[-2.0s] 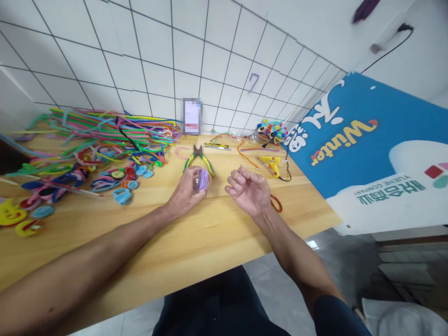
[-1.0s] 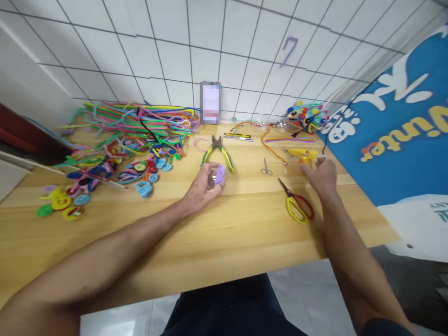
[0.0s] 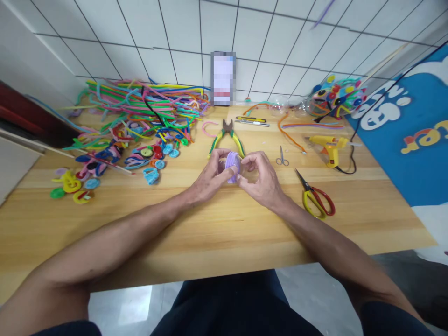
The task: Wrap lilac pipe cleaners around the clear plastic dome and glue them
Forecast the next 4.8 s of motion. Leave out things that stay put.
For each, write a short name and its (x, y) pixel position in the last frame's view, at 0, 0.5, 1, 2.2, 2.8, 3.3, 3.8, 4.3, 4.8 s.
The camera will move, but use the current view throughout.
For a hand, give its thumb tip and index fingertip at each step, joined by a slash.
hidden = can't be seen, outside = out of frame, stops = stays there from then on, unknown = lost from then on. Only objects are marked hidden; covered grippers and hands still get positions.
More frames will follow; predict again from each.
yellow hot glue gun: (330, 147) (330, 147) (330, 147) (330, 147) (330, 147) (330, 147) (310, 150) (281, 154) (275, 156)
left hand: (238, 168)/(231, 157) (239, 169)/(232, 157) (239, 169)/(232, 158) (241, 176)/(232, 158) (237, 177)/(231, 156) stops
right hand: (238, 176)/(242, 165) (240, 177)/(239, 164) (240, 177)/(233, 166) (241, 178)/(234, 166) (252, 170)/(246, 166) (329, 163)/(342, 159) unknown

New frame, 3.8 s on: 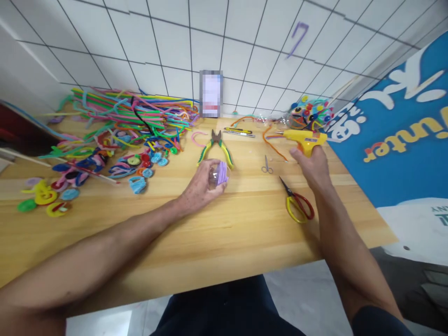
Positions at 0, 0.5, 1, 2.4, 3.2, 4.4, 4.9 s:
yellow hot glue gun: (289, 159) (263, 162) (258, 164) (258, 165) (259, 165) (261, 164) (311, 139)

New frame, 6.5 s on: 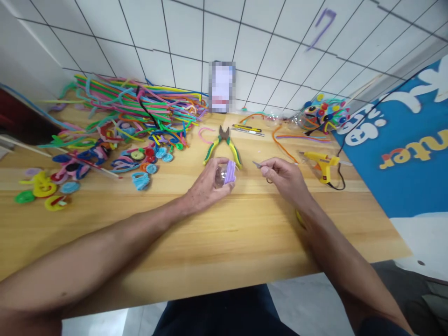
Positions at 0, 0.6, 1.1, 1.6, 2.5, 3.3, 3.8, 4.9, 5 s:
small silver scissors: (262, 169) (248, 182) stops
right hand: (260, 169)/(259, 170) (246, 184)/(245, 189) stops

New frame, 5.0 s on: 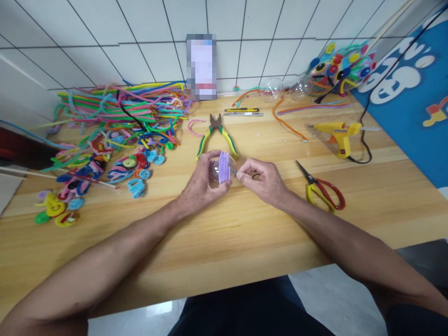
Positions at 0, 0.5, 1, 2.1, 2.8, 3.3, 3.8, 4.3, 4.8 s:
small silver scissors: (242, 173) (241, 173) (241, 173) (238, 176) (240, 177) (238, 185) stops
left hand: (233, 185)/(223, 155) (234, 184)/(222, 155) (233, 183)/(223, 155) (230, 175)/(222, 156) stops
right hand: (239, 175)/(242, 180) (237, 175)/(241, 179) (237, 176)/(241, 180) (234, 176)/(240, 181) (238, 178)/(243, 183) (238, 186)/(242, 190) stops

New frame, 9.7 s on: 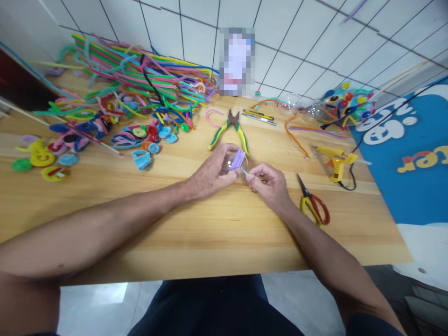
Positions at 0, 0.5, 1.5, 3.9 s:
small silver scissors: (249, 175) (248, 175) (251, 175) (276, 153)
left hand: (241, 172)/(240, 153) (242, 173)/(239, 154) (236, 181)/(241, 151) unknown
right hand: (243, 176)/(250, 181) (242, 175)/(249, 180) (246, 175)/(250, 180) (271, 153)/(269, 156)

